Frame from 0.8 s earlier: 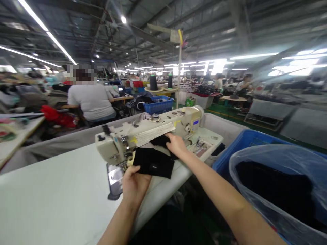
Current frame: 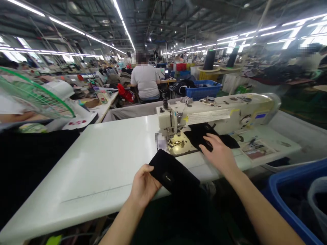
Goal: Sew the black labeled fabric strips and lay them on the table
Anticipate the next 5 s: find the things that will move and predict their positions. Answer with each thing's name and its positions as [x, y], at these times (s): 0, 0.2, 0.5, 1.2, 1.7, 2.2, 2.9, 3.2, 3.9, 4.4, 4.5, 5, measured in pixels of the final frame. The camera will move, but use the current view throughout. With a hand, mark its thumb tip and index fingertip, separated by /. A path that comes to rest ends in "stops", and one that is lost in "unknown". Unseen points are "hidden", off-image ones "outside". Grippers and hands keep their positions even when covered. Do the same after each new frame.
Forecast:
metal thread snips: [208, 144] [193, 173] [186, 186] [198, 171] [194, 188] [194, 190] [190, 196] [183, 190] [183, 188] [181, 187] [181, 188] [182, 190]
black labeled fabric strip: [173, 174] [168, 176] [163, 180] [178, 189] [164, 180] [166, 179] [165, 172] [164, 166] [165, 166] [165, 165] [165, 166] [164, 158]
left hand: [155, 168]/[160, 163] [151, 166]/[156, 161] [157, 154]/[157, 159] [181, 188]/[182, 184] [158, 156]/[160, 156] [165, 149]/[164, 151] [166, 151]/[168, 153] [165, 147]/[168, 148] [165, 147]/[169, 147] [165, 146]/[168, 145] [164, 147]/[168, 146] [170, 188]/[177, 180]
right hand: [201, 145]/[201, 139] [182, 173]/[183, 178] [175, 186]/[178, 192] [182, 170]/[182, 168] [180, 192]/[179, 195] [181, 193]/[180, 194] [186, 188]/[176, 184] [181, 183]/[174, 180] [181, 182]/[174, 180] [182, 181]/[175, 180] [183, 182]/[175, 181] [186, 186]/[176, 181]

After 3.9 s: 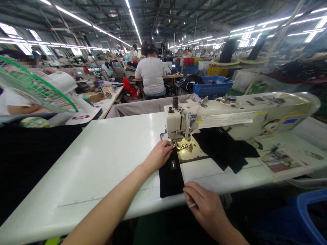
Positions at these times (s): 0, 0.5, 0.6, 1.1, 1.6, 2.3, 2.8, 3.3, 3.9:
metal thread snips: [192, 204] [189, 201] [190, 202] [190, 205] [187, 185] [187, 174] [187, 167] [192, 167] [227, 149]
black labeled fabric strip: [171, 173] [171, 172] [172, 173] [171, 165] [170, 154] [166, 143] [164, 137] [162, 133] [161, 131]
left hand: [171, 150]/[175, 150] [171, 149]/[175, 148] [171, 150]/[175, 149] [177, 202]/[186, 192] [178, 186]/[184, 179] [174, 166]/[179, 161] [173, 156]/[177, 153] [171, 150]/[175, 149] [170, 147]/[174, 147]
right hand: [190, 196]/[182, 193] [191, 194]/[183, 192] [192, 195]/[183, 193] [195, 200]/[183, 192] [189, 180]/[183, 178] [183, 161]/[177, 159] [191, 165]/[183, 160] [198, 166]/[188, 160] [220, 146]/[222, 146]

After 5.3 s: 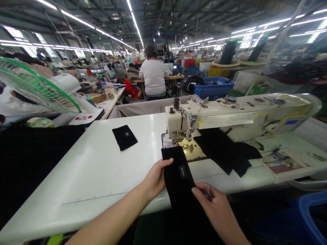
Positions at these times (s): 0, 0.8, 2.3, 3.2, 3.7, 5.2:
metal thread snips: [207, 195] [196, 204] [190, 201] [189, 198] [186, 175] [225, 149]
black labeled fabric strip: [179, 178] [171, 179] [172, 172] [171, 162] [169, 149] [163, 132]
left hand: [174, 159]/[177, 157] [173, 151]/[173, 154] [173, 149]/[176, 149] [179, 196]/[186, 188] [178, 176]/[183, 171] [173, 149]/[176, 148]
right hand: [194, 186]/[192, 190] [191, 199]/[182, 193] [192, 194]/[183, 192] [193, 193]/[182, 185] [187, 172]/[181, 169] [216, 148]/[222, 145]

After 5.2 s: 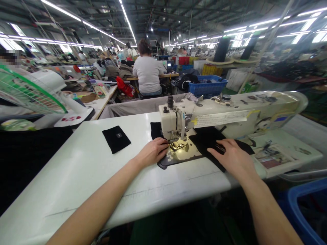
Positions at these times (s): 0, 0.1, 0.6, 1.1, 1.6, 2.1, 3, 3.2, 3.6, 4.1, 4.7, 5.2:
metal thread snips: [220, 148] [220, 150] [227, 154] [235, 191] [204, 191] [197, 203] [194, 210] [192, 208] [191, 208] [189, 207] [191, 212] [187, 199]
black labeled fabric strip: [157, 133] [157, 133] [151, 133] [128, 138] stops
black labeled fabric strip: [208, 146] [208, 146] [210, 150] [193, 162] [168, 180] [166, 180] [169, 179] [169, 175] [168, 175] [167, 174] [166, 166] [167, 162]
left hand: [168, 150]/[171, 149] [168, 150]/[171, 148] [158, 148]/[162, 145] [173, 180]/[168, 147] [165, 158]/[166, 154] [167, 150]/[168, 152] [169, 152]/[170, 153] [169, 152]/[171, 151] [168, 151]/[171, 150] [168, 151]/[171, 149] [178, 200]/[183, 195] [177, 198]/[182, 189]
right hand: [211, 147]/[217, 143] [214, 148]/[217, 146] [220, 151]/[218, 151] [224, 173]/[211, 160] [188, 189]/[187, 194] [185, 199]/[181, 200] [186, 200]/[180, 190] [189, 196]/[180, 189] [186, 195]/[179, 188] [187, 194]/[178, 187] [190, 199]/[180, 191] [188, 192]/[179, 188]

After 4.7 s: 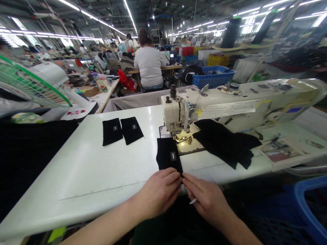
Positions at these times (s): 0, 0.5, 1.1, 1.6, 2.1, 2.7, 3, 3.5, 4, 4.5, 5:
metal thread snips: [193, 201] [189, 189] [183, 168] [185, 164] [202, 160] [225, 154] [232, 149] [263, 156] [221, 183] [198, 191] [196, 194]
black labeled fabric strip: [169, 157] [169, 153] [167, 142] [164, 135] [161, 129] [159, 125] [158, 124] [144, 125] [130, 132] stops
black labeled fabric strip: hidden hidden hidden hidden [216, 138] [213, 137] [214, 139] [222, 145] [188, 180] [168, 179] [170, 172]
left hand: [180, 189]/[186, 185] [179, 187]/[185, 179] [177, 171]/[180, 164] [174, 159]/[177, 154] [172, 149]/[175, 145] [171, 143]/[174, 141] [170, 138]/[172, 140] [151, 136]/[151, 130] [194, 177]/[196, 169] [169, 148]/[167, 148] [172, 143]/[172, 142]
right hand: [192, 189]/[182, 181] [191, 183]/[181, 178] [184, 166]/[179, 163] [185, 162]/[179, 157] [204, 160]/[197, 155] [218, 147]/[215, 143] [223, 146]/[224, 143] [242, 142]/[242, 135] [194, 173]/[197, 154] [183, 188]/[181, 195] [186, 189]/[182, 186]

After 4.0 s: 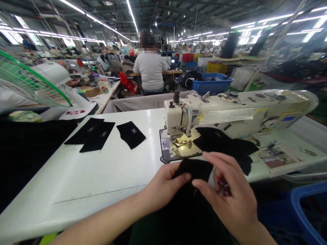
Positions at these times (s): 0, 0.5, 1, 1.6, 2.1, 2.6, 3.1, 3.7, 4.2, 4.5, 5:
metal thread snips: [223, 187] [198, 196] [196, 198] [191, 203] [191, 201] [190, 199] [192, 203] [187, 187] [207, 173] [218, 165] [235, 152]
black labeled fabric strip: [190, 184] [168, 183] [170, 176] [170, 170] [170, 170] [169, 168] [169, 161] [168, 154] [167, 145] [166, 141] [163, 135]
left hand: [196, 181]/[198, 173] [170, 151]/[168, 151] [173, 147]/[172, 146] [172, 147]/[173, 147] [172, 147]/[174, 146] [170, 146]/[172, 145] [176, 199]/[184, 190] [178, 188]/[183, 181] [177, 175]/[181, 169] [175, 168]/[179, 162] [174, 157]/[177, 153]
right hand: [196, 177]/[199, 158] [183, 193]/[181, 200] [186, 193]/[182, 190] [192, 192]/[180, 187] [189, 191]/[181, 187] [190, 191]/[180, 187] [197, 196]/[181, 186] [192, 184]/[179, 177] [187, 169]/[177, 166] [196, 158]/[189, 154] [228, 148]/[228, 150]

